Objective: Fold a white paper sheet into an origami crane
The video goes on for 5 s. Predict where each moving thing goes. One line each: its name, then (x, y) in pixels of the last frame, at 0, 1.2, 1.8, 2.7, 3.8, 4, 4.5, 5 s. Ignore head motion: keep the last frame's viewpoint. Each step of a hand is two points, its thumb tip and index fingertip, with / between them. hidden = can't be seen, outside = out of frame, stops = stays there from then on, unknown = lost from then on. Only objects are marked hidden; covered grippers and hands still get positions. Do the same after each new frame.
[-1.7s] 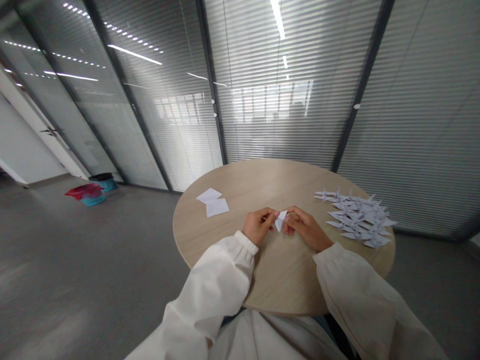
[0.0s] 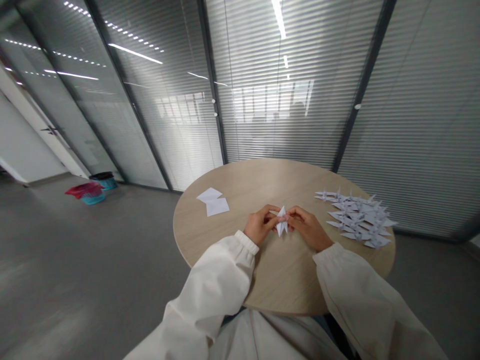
left hand: (284, 220)/(281, 213) (282, 217)/(281, 222) (281, 216)/(276, 223) (281, 215)/(277, 221) (284, 218)/(279, 223) (280, 212)/(276, 225) (272, 206)/(271, 217) (274, 207)/(269, 210)
right hand: (285, 217)/(286, 220) (285, 219)/(285, 221) (283, 220)/(283, 223) (284, 221)/(285, 223) (280, 230)/(282, 238) (279, 233)/(280, 235) (286, 220)/(281, 218) (284, 226)/(274, 216)

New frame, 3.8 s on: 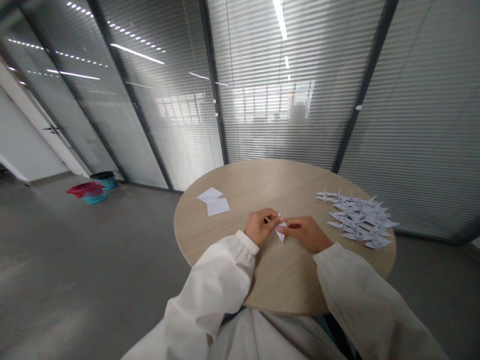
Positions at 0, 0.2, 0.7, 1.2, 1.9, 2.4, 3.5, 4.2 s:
partly folded white paper crane: (281, 228) (279, 226) (280, 216) (278, 219) (275, 219) (275, 219) (280, 221) (283, 219)
left hand: (285, 218)/(280, 223) (281, 212)/(277, 224) (273, 206)/(272, 217) (274, 207)/(269, 210) (277, 210)/(273, 211) (276, 211)/(273, 211) (283, 215)/(282, 219) (290, 236)/(288, 210)
right hand: (280, 229)/(283, 238) (280, 233)/(280, 235) (286, 220)/(281, 217) (285, 226)/(275, 216) (281, 231)/(274, 215) (278, 234)/(274, 217) (284, 221)/(284, 220) (288, 219)/(286, 223)

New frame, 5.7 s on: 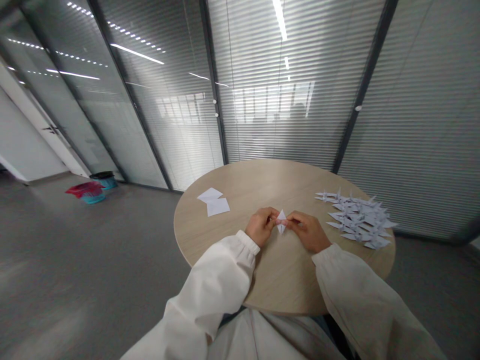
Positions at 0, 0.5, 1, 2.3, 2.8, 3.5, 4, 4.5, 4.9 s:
partly folded white paper crane: (282, 221) (280, 218) (279, 224) (279, 214) (277, 212) (278, 213) (280, 216) (282, 219) (283, 219)
left hand: (280, 221)/(280, 219) (279, 214)/(279, 212) (281, 216)/(277, 219) (274, 207)/(274, 213) (271, 204)/(272, 212) (280, 211)/(276, 210) (280, 213)/(276, 214) (281, 216)/(281, 218) (281, 215)/(281, 217)
right hand: (283, 220)/(285, 226) (285, 218)/(283, 222) (284, 220)/(282, 225) (286, 217)/(284, 222) (288, 216)/(287, 221) (288, 216)/(287, 222) (282, 222)/(282, 217) (281, 224)/(281, 221) (281, 225)/(281, 221)

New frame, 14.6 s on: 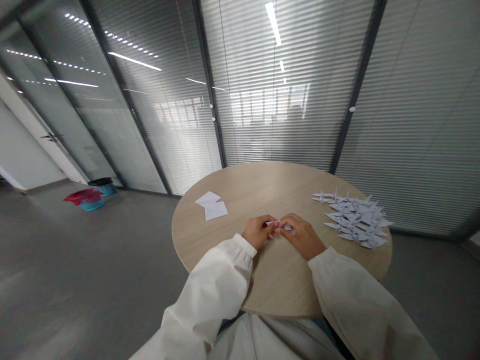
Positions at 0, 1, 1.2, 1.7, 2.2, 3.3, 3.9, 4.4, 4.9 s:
right hand: (280, 229)/(280, 230) (280, 226)/(280, 225) (280, 226)/(280, 224) (283, 224)/(282, 224) (283, 223)/(283, 223) (282, 225)/(286, 212) (285, 221)/(278, 214) (285, 221)/(275, 215) (284, 222)/(278, 222)

